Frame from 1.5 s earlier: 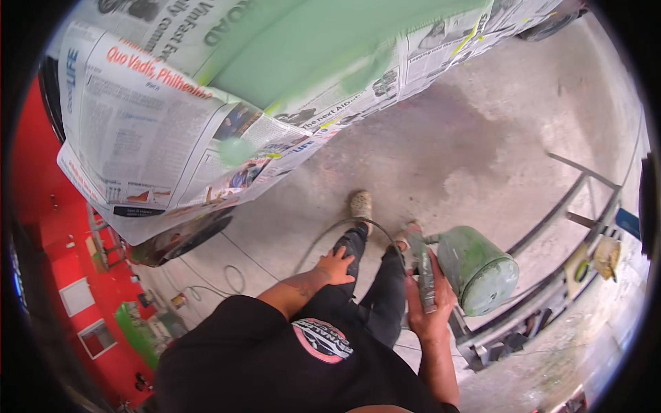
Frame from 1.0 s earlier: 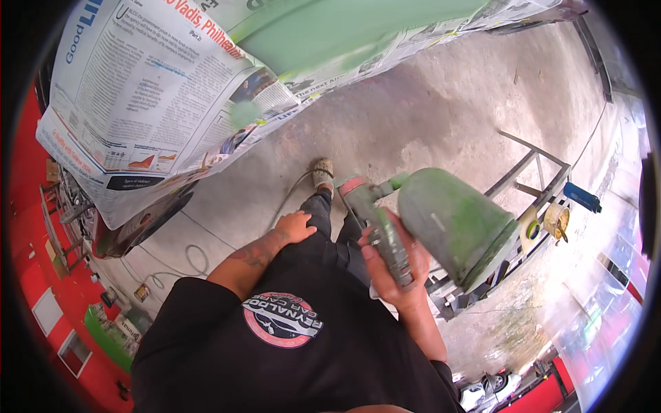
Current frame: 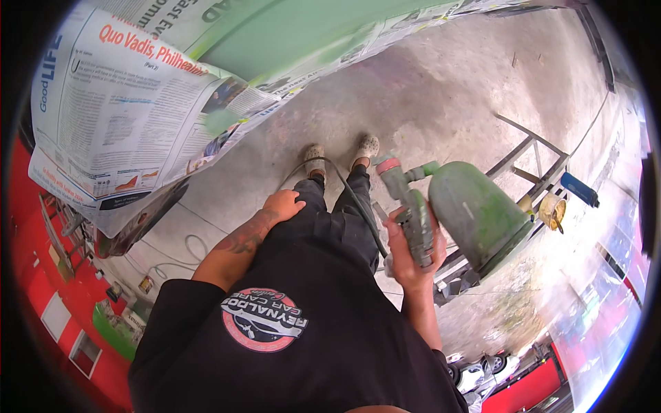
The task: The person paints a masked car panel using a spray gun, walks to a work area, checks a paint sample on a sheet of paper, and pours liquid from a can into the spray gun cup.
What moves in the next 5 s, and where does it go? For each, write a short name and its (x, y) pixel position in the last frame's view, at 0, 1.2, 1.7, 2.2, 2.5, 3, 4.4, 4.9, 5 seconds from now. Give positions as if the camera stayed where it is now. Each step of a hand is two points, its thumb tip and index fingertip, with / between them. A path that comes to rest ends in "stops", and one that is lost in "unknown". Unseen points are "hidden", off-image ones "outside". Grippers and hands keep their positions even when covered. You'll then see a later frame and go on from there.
green-stained spray gun with cup and air hose: (442, 215) (487, 185) (484, 217) (460, 265) (444, 289) (470, 314) (615, 127) (577, 145) (573, 147)
round pale green cup lid: (507, 249) (543, 208) (569, 265) (538, 337) (508, 359) outside hidden (607, 161) (602, 163)
left hand: (304, 204)/(298, 194) (343, 188)/(334, 179) (325, 175)/(317, 167) (293, 176)/(289, 177) (291, 175)/(290, 179) (290, 178)/(292, 182) (322, 162)/(319, 165) (343, 170)/(335, 173) (341, 176)/(333, 179)
right hand: (392, 226)/(409, 197) (450, 209)/(460, 180) (421, 242)/(441, 198) (392, 279)/(406, 251) (380, 293)/(400, 264) (396, 309)/(427, 274) (600, 134)/(598, 117) (565, 149)/(564, 134) (559, 149)/(559, 135)

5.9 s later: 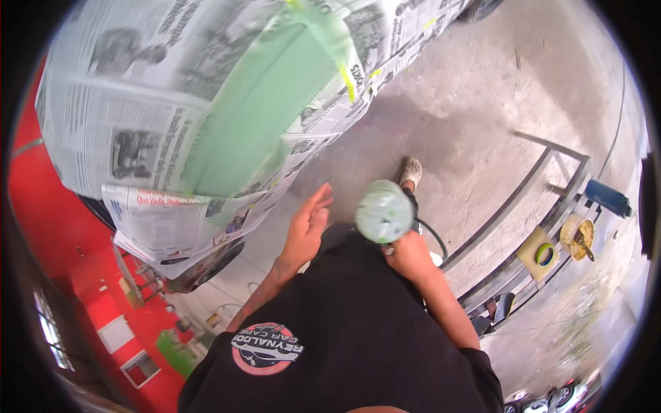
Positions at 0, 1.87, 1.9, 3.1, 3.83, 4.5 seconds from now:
green-stained spray gun with cup and air hose: (385, 225) (219, 325) (218, 325) (211, 353) (177, 328) (163, 310)
round pale green cup lid: (383, 215) (205, 332) (205, 332) (202, 358) (171, 332) (148, 321)
left hand: (326, 217)/(323, 191) (207, 335)/(191, 331) (206, 335)/(191, 331) (205, 356)/(197, 358) (173, 332)/(168, 332) (150, 321)/(146, 320)
right hand: (386, 248)/(384, 236) (231, 328)/(230, 327) (230, 329)/(229, 327) (219, 344)/(220, 347) (187, 327)/(189, 328) (165, 312)/(164, 312)

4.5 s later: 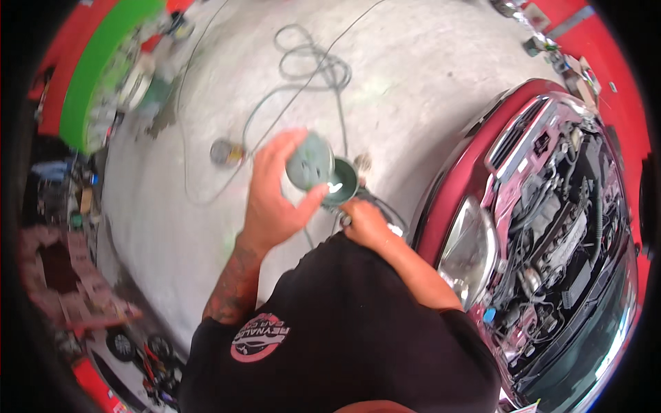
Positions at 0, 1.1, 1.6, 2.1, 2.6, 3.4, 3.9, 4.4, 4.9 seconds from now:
green-stained spray gun with cup and air hose: (340, 188) outside outside outside outside (532, 3) (535, 23) (540, 29) (541, 34)
round pale green cup lid: (310, 161) outside outside outside outside (530, 5) (533, 25) (542, 35) (547, 38)
left hand: (318, 181)/(301, 130) outside outside outside outside outside/(530, 1) (535, 17)/(532, 19) (541, 26)/(538, 27) (542, 32)/(539, 33)
right hand: (349, 221)/(336, 204) (430, 5)/(428, 4) outside outside (538, 7)/(539, 8) (553, 33)/(553, 35) (520, 48)/(518, 52) (548, 36)/(550, 39) (547, 36)/(551, 38)

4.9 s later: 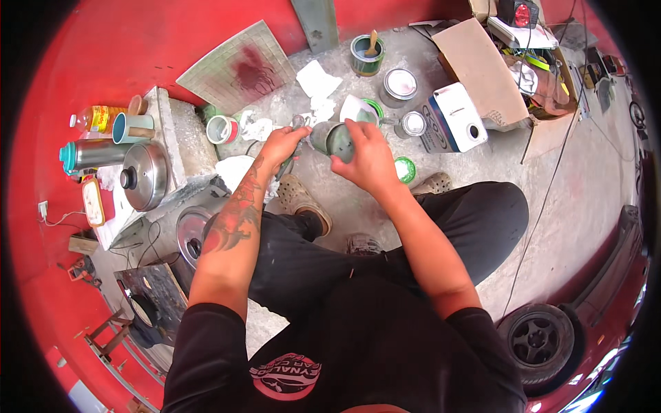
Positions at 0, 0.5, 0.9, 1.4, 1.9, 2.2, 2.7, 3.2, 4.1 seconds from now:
green-stained spray gun with cup and air hose: (313, 138) (307, 125) (310, 121) (316, 110) (322, 111) (320, 111) (322, 109) (325, 110) (329, 110)
round pale green cup lid: (342, 142) (363, 170) stops
white paper paint strainer with green stain: (357, 110) (357, 110) (365, 116) (439, 115) (423, 96) (424, 90) stops
left hand: (307, 128)/(306, 134) (291, 117)/(290, 131) (294, 115)/(292, 126) (302, 110)/(301, 114) (315, 114)/(290, 110) (313, 116)/(286, 109) (314, 117)/(286, 108) (314, 118)/(288, 107) (322, 121)/(289, 105)
right hand: (338, 160)/(349, 123) (360, 167)/(372, 150) (390, 121)/(393, 119) (455, 123)/(459, 134) (441, 102)/(438, 101) (442, 100)/(439, 100) stops

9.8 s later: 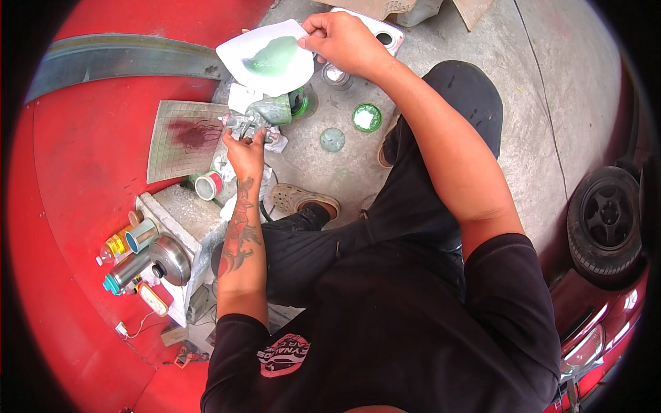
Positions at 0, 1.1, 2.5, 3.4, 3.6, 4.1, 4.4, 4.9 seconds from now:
green-stained spray gun with cup and air hose: (261, 116) (258, 115) (219, 142) (257, 104) (261, 100) (255, 97) (247, 100) (249, 100)
white paper paint strainer with green stain: (268, 57) (268, 57) (286, 107) (280, 114) stops
rectangular blue and white thinner can: (383, 37) (383, 37) (383, 37) (374, 27) (345, 27) outside outside outside
left hand: (264, 131)/(230, 130) (260, 130)/(227, 130) (194, 147)/(205, 148) (235, 110)/(245, 113) (238, 107)/(250, 113) (233, 107)/(243, 113) stops
right hand: (301, 45)/(299, 39) (299, 41)/(305, 40) (312, 107)/(314, 104) (367, 54)/(322, 14) (333, 63)/(272, 41) (243, 92)/(220, 84) (235, 96)/(214, 88) (242, 92)/(219, 80)

